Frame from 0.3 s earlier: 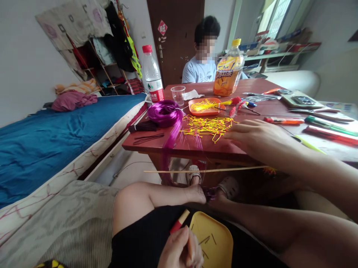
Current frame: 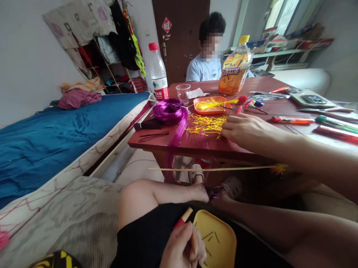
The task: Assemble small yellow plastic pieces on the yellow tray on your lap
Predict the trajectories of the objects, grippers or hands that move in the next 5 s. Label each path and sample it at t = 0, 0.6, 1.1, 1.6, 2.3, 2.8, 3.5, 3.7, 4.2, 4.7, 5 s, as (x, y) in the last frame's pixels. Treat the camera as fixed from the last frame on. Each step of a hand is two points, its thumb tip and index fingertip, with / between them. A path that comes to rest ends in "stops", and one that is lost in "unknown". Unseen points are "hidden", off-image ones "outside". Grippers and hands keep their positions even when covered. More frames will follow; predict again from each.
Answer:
thin brown wire stem: hidden (192, 261) (202, 251) (211, 243) (212, 248) (214, 246) (218, 245) (218, 245) (221, 239) hidden hidden
small yellow plastic stamen: hidden hidden hidden (226, 252) hidden hidden (221, 242) (222, 243) (222, 243) (222, 239) (218, 238)
left hand: (191, 222)/(193, 255) (190, 217)/(193, 248) (189, 215)/(192, 247) (207, 245)/(209, 247) (215, 255)/outside (218, 258)/outside (218, 254)/(219, 262) (222, 259)/(220, 264) (221, 256)/(219, 263) (218, 255)/(217, 260) (213, 255)/(216, 256)

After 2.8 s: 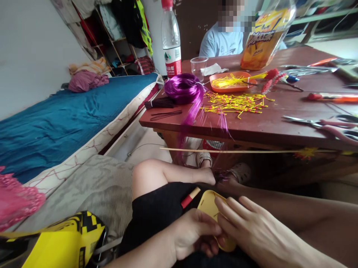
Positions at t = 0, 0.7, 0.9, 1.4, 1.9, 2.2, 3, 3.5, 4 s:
thin brown wire stem: (222, 218) (226, 216) (226, 217) (229, 213) hidden hidden (220, 223) (224, 233) hidden
left hand: (227, 227)/(224, 238) (227, 224)/(226, 231) (230, 228)/(226, 232) (229, 226)/(226, 231) (226, 225)/(224, 229) (221, 224)/(224, 225) (219, 231)/(221, 232) (223, 238)/(222, 240) (218, 223)/(216, 226)
right hand: (226, 221)/(217, 216) (225, 219)/(226, 226) (225, 218)/(225, 225) (223, 217)/(223, 228) (222, 240)/(212, 223) (232, 243)/(216, 224) (256, 236)/(232, 227) (233, 228)/(227, 238) (232, 236)/(214, 218)

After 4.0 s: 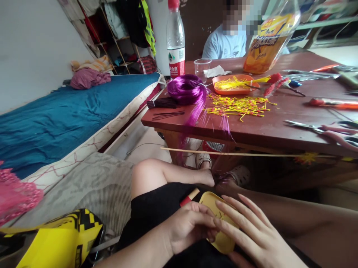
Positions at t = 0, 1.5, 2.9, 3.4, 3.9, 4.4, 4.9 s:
thin brown wire stem: hidden (220, 210) (228, 202) (223, 204) (222, 201) hidden hidden
small yellow plastic stamen: hidden (221, 211) (227, 203) hidden hidden hidden hidden
left hand: (218, 225)/(215, 227) (221, 216)/(222, 219) (225, 209)/(227, 211) (234, 214)/(232, 217) (231, 209)/(231, 217) (225, 211)/(235, 219) (230, 214)/(236, 221)
right hand: (231, 237)/(213, 219) (221, 211)/(219, 217) (243, 224)/(224, 220) (229, 203)/(223, 210) (228, 202)/(220, 206) (225, 195)/(228, 204) (223, 189)/(230, 203)

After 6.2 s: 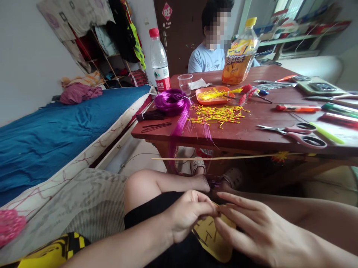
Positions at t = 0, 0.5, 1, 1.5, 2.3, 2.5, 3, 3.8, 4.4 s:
thin brown wire stem: hidden (217, 209) (219, 210) (221, 211) (222, 216) (222, 218) (222, 220) (226, 219) (230, 218)
left hand: (219, 215)/(217, 218) (213, 213)/(222, 224) (223, 219)/(220, 221) (217, 215)/(224, 228) (224, 222)/(224, 226) (216, 221)/(223, 232) (221, 222)/(217, 222) (224, 225)/(224, 226) (230, 221)/(227, 221)
right hand: (230, 227)/(213, 227) (208, 197)/(214, 209) (235, 234)/(217, 235) (213, 199)/(221, 211) (226, 212)/(219, 223) (209, 201)/(218, 214) (243, 238)/(217, 235) (236, 229)/(218, 233) (260, 248)/(222, 237)

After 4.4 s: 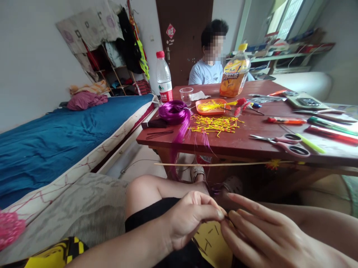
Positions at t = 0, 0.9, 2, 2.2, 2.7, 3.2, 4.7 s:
thin brown wire stem: (226, 216) hidden (222, 226) (220, 227) (220, 226) (221, 229) hidden
left hand: (226, 218)/(223, 219) outside (210, 233)/(221, 229) (216, 232)/(221, 236) (215, 229)/(220, 236) (218, 232)/(224, 240) (219, 224)/(217, 225)
right hand: (250, 238)/(219, 233) (234, 248)/(234, 243) (222, 236)/(229, 245) (221, 234)/(228, 244) (222, 227)/(227, 243) (223, 233)/(227, 246) (215, 238)/(222, 246)

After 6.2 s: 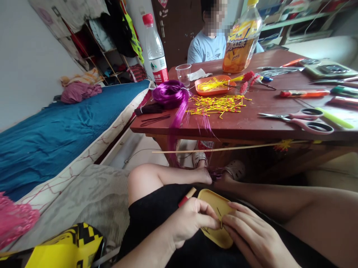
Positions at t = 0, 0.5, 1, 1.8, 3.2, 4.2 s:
small yellow plastic stamen: (222, 223) (222, 223) (221, 220) hidden (217, 217) hidden
left hand: (222, 228)/(219, 225) (224, 227)/(219, 219) (223, 217)/(216, 215) (217, 215)/(220, 231) (225, 230)/(230, 240) (207, 212)/(211, 221)
right hand: (229, 225)/(215, 224) (231, 224)/(222, 230) (227, 226)/(224, 232) (222, 220)/(223, 229) (217, 222)/(215, 230) (218, 227)/(210, 226)

